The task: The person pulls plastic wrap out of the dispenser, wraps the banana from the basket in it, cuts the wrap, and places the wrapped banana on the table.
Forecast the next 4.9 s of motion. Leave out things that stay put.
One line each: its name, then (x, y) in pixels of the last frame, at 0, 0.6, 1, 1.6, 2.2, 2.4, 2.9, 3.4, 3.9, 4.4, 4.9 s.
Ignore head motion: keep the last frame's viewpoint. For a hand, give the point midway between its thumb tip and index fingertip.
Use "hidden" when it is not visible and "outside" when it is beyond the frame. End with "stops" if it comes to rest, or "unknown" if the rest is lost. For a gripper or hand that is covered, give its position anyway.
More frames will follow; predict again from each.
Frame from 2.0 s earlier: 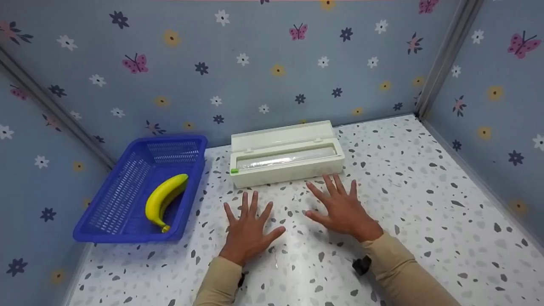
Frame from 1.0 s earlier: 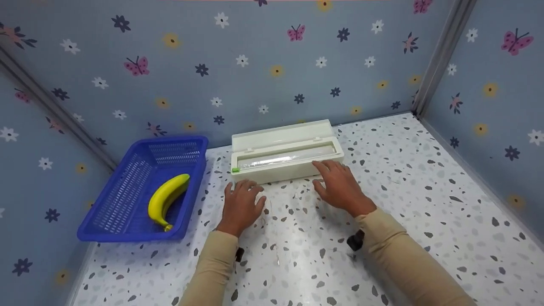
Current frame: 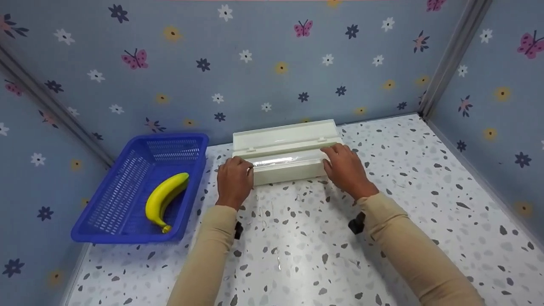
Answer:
left hand: (246, 163) (247, 158) (251, 160) (252, 159) (247, 154) (245, 152) (244, 153) (250, 159) (249, 163) stops
right hand: (317, 150) (322, 147) (323, 149) (325, 140) (328, 141) (328, 140) (330, 139) (327, 141) (324, 154) stops

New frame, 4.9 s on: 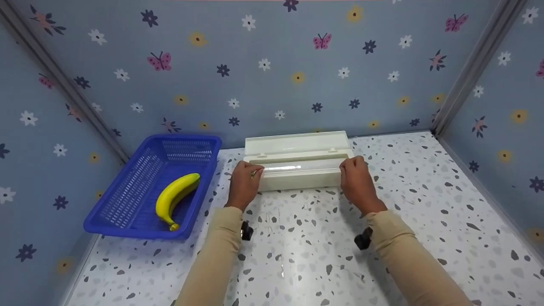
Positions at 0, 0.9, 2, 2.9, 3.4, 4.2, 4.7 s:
left hand: (257, 165) (254, 167) (256, 165) (255, 156) (255, 153) (255, 148) (254, 147)
right hand: (335, 164) (338, 164) (339, 161) (338, 150) (340, 147) (342, 143) (344, 140)

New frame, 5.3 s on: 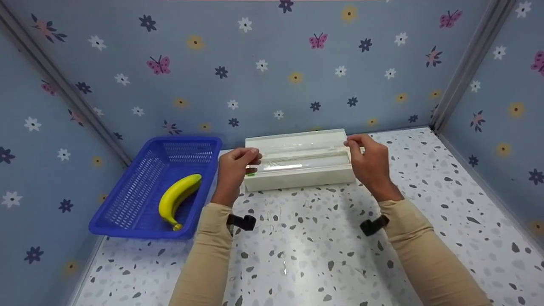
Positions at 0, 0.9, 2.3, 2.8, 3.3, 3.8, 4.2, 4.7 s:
right hand: (343, 135) (346, 134) (349, 135) (353, 135) (356, 136) (364, 132) (368, 131) (372, 128)

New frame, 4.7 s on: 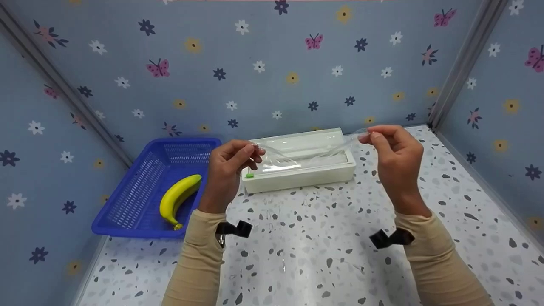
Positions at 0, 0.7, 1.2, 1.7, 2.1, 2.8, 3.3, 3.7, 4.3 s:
clear plastic wrap sheet: (307, 154) (307, 153) (307, 154) (309, 153) (309, 154) (312, 162) (310, 177) (313, 191) (314, 202)
left hand: (249, 145) (247, 145) (245, 147) (244, 146) (245, 150) (246, 165) (249, 196) (252, 220) (253, 234)
right hand: (366, 126) (369, 126) (372, 127) (376, 126) (380, 126) (390, 139) (391, 163) (391, 180) (390, 203)

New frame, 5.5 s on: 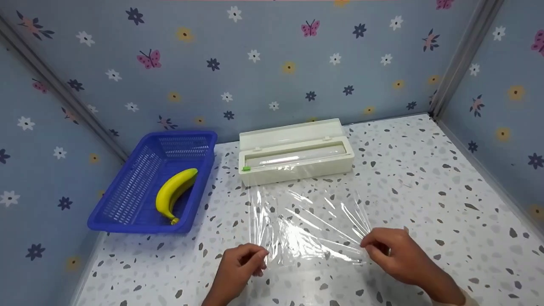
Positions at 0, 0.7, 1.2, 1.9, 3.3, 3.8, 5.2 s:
clear plastic wrap sheet: (306, 216) (306, 217) (306, 223) (306, 229) (306, 231) (306, 231) (305, 227)
left hand: (262, 250) (266, 262) (269, 265) (261, 259) (238, 190) (241, 179) (246, 179)
right hand: (359, 244) (351, 259) (358, 271) (355, 268) (348, 193) (354, 169) (349, 163)

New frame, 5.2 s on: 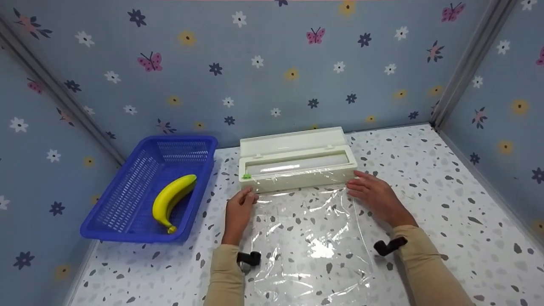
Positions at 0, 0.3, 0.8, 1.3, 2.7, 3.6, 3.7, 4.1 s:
left hand: (246, 186) (248, 187) (246, 186) (247, 191) (247, 197) (244, 198) (244, 196) (242, 193)
right hand: (352, 173) (344, 172) (345, 171) (345, 173) (342, 181) (338, 176) stops

